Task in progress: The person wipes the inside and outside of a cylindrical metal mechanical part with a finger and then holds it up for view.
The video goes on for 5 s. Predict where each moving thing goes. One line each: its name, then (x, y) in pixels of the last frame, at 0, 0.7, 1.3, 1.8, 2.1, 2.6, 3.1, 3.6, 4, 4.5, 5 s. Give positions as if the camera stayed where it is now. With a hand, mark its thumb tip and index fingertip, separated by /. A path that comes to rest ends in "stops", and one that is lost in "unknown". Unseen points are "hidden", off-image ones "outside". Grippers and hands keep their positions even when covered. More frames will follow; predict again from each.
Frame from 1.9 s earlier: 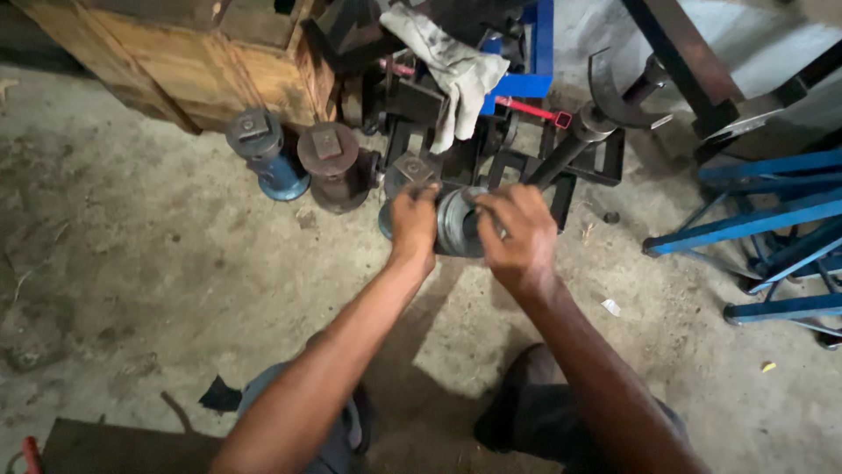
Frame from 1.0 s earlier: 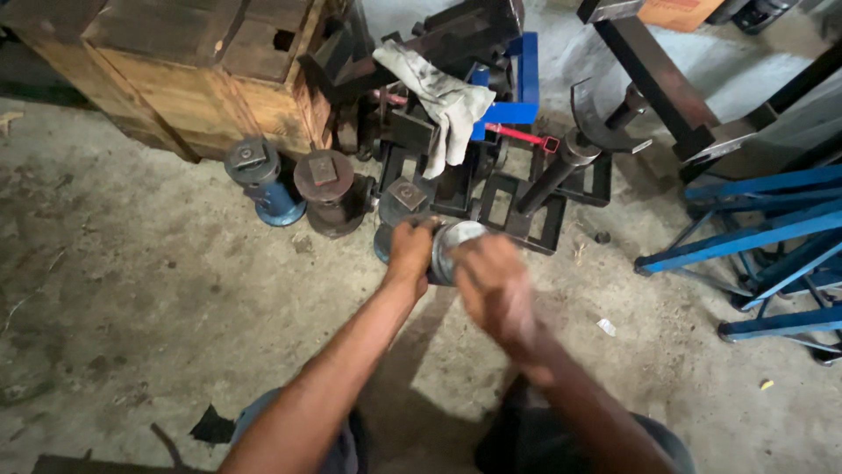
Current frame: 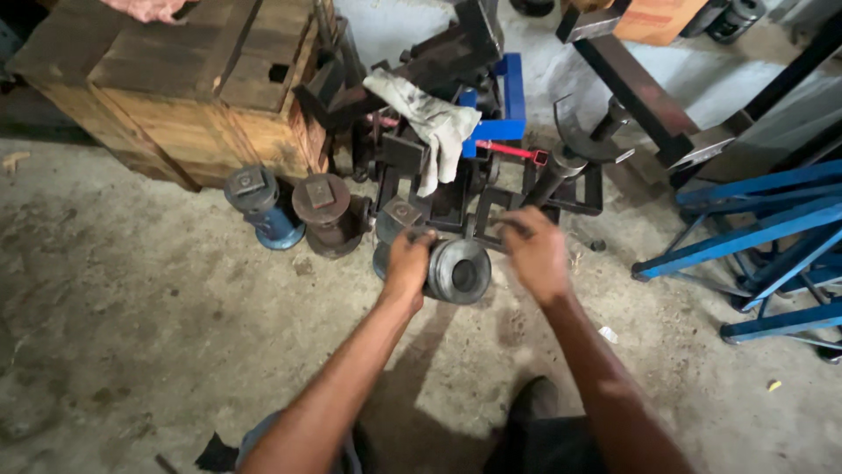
grooved cylindrical metal part: (455, 270) (443, 247) (444, 247) (444, 247) (443, 247) (452, 252) (450, 249) (446, 246) (442, 247) (449, 251) (440, 232)
small dark piece of sandpaper: hidden (506, 217) (493, 217) (498, 218) (515, 217) (499, 241) (487, 239) hidden hidden hidden (488, 244)
left hand: (432, 231)/(433, 228) (408, 218)/(417, 212) (409, 218)/(416, 213) (408, 216)/(416, 211) (407, 221)/(410, 216) (416, 223)/(421, 216) (412, 223)/(416, 218) (403, 224)/(408, 215) (405, 223)/(410, 214) (408, 224)/(412, 214) (394, 215)/(398, 201)
right hand: (504, 226)/(499, 217) (520, 230)/(508, 206) (513, 244)/(501, 214) (513, 243)/(499, 209) (508, 242)/(503, 235) (480, 243)/(483, 231) (487, 246)/(488, 229) (474, 245)/(469, 228) (469, 255)/(460, 236) (491, 233)/(483, 224) (489, 237)/(484, 227)

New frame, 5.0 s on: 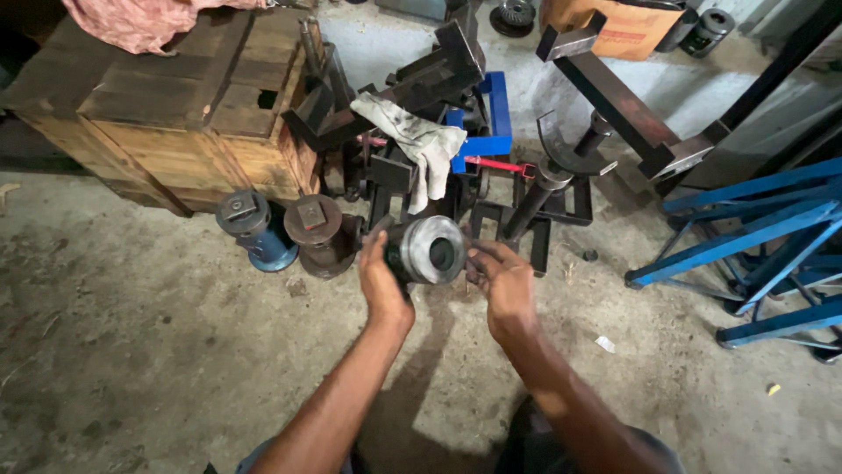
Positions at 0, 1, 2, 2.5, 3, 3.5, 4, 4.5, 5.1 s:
grooved cylindrical metal part: (426, 250) (453, 268) (433, 276) stops
small dark piece of sandpaper: (474, 259) hidden (451, 252) (451, 252) (452, 251) (454, 251) hidden hidden hidden
left hand: (380, 236)/(384, 222) (419, 242)/(434, 245) (405, 247)/(420, 250) (404, 248)/(416, 251) (403, 246)/(414, 246) (403, 247)/(412, 247) (403, 248)/(414, 248) (404, 248)/(416, 251) (407, 247)/(420, 253)
right hand: (474, 253)/(469, 243) (490, 240)/(487, 231) (449, 270)/(441, 259) (445, 275)/(441, 256) (457, 264)/(452, 255) (451, 277)/(446, 258) (453, 263)/(451, 244) (443, 263)/(441, 254) (439, 273)/(436, 262)

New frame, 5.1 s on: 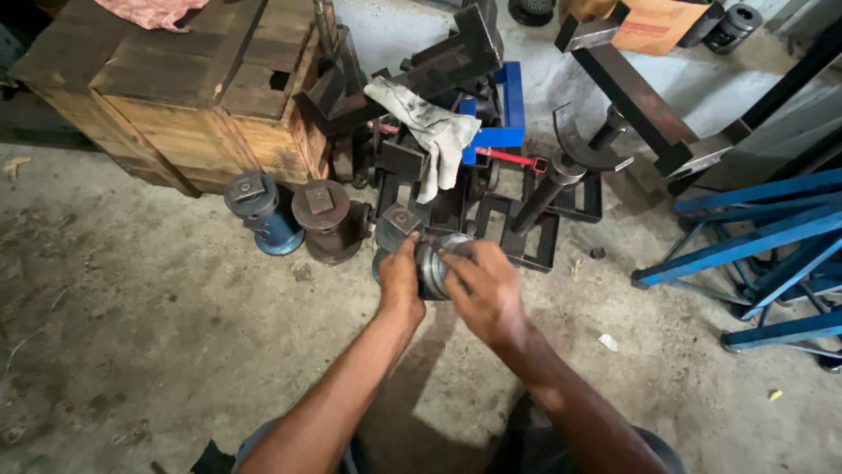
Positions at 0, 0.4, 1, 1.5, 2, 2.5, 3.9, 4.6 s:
left hand: (414, 235)/(427, 241) (414, 236)/(425, 240) (412, 236)/(423, 238) (414, 233)/(425, 241) (413, 232)/(425, 239) (405, 226)/(417, 229) (395, 229)/(412, 226) (404, 230)/(420, 228)
right hand: (447, 263)/(444, 252) (456, 261)/(458, 247) (456, 259)/(456, 246) (471, 245)/(468, 230) (470, 248)/(467, 231) (456, 263)/(449, 251) (460, 249)/(455, 240) (472, 245)/(471, 231)

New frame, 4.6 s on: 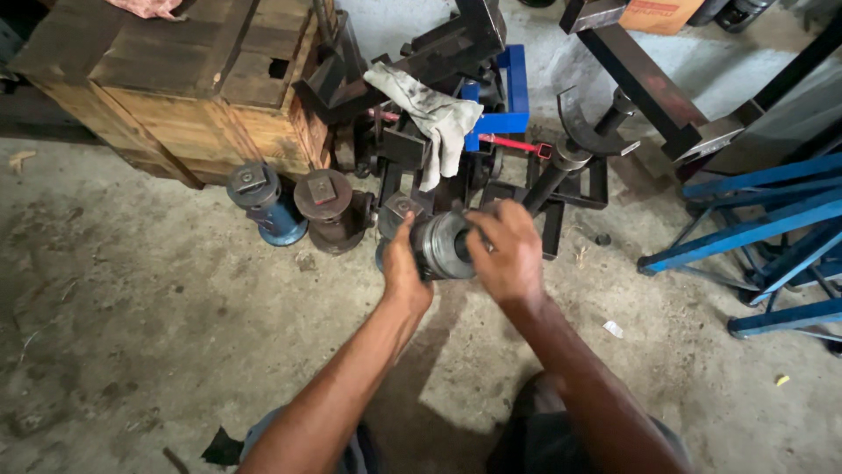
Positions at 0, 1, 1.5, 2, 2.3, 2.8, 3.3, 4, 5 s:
grooved cylindrical metal part: (441, 246) (442, 247) (440, 242) (441, 247) (442, 245) (439, 243) (438, 240) (442, 245) (463, 237)
left hand: (406, 217)/(422, 214) (407, 215)/(420, 215) (404, 213)/(419, 213) (406, 215)/(421, 216) (407, 214)/(422, 215) (402, 215)/(417, 214) (400, 214)/(416, 212) (408, 215)/(422, 215) (415, 210)/(440, 205)
right hand: (475, 230)/(474, 217) (477, 233)/(474, 218) (462, 251)/(461, 236) (472, 233)/(469, 220) (464, 237)/(460, 228) (470, 244)/(468, 229) (468, 254)/(469, 249) (463, 236)/(461, 234) (498, 224)/(495, 209)

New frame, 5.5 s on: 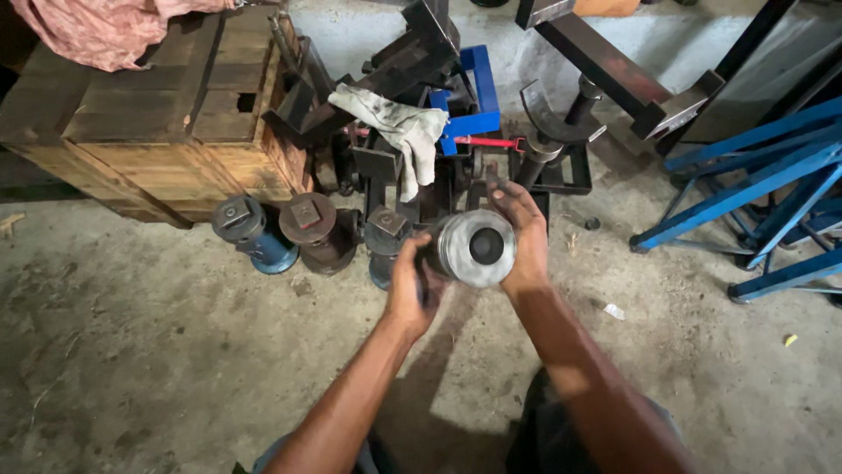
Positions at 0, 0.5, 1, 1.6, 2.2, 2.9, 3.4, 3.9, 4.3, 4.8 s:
grooved cylindrical metal part: (470, 249) (470, 263) (431, 252) (429, 250) (424, 246) (422, 245) (430, 248) stops
small dark piece of sandpaper: (492, 184) (484, 187) (478, 196) (475, 216) (476, 214) (474, 210) (473, 215) (456, 239) (450, 228) hidden
left hand: (422, 236)/(439, 231) (436, 232)/(451, 236) (395, 236)/(416, 227) (391, 232)/(411, 223) (387, 229)/(403, 222) (385, 229)/(401, 222) (390, 227)/(404, 224) stops
right hand: (500, 197)/(499, 184) (492, 198)/(491, 186) (485, 199)/(489, 186) (469, 222)/(471, 207) (474, 225)/(470, 200) (473, 222)/(475, 197) (476, 217)/(474, 205) (440, 228)/(442, 219) (440, 247)/(437, 232) (449, 231)/(446, 227)

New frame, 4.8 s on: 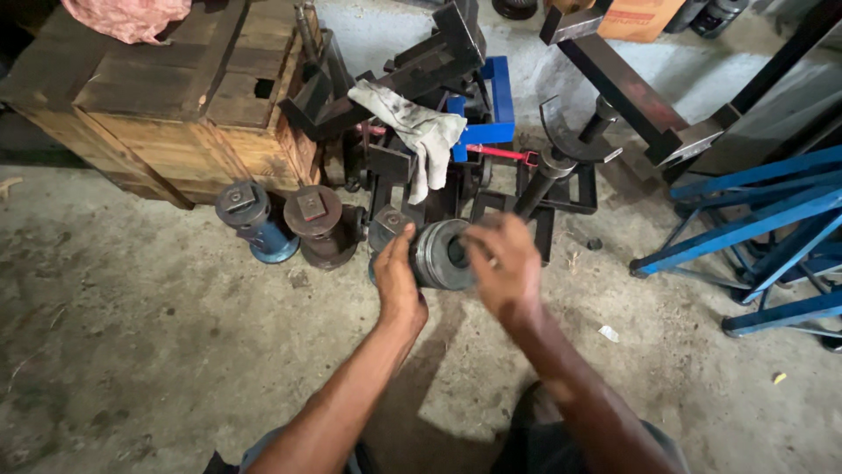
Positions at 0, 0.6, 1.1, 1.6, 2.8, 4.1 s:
left hand: (406, 230)/(418, 232) (414, 233)/(426, 233) (413, 235)/(425, 229) (413, 234)/(425, 231) (415, 232)/(425, 239) (420, 238)/(431, 245)
right hand: (464, 238)/(462, 234) (459, 249)/(456, 236) (469, 234)/(466, 220) (455, 247)/(452, 235) (467, 234)/(466, 225) (450, 257)/(453, 255)

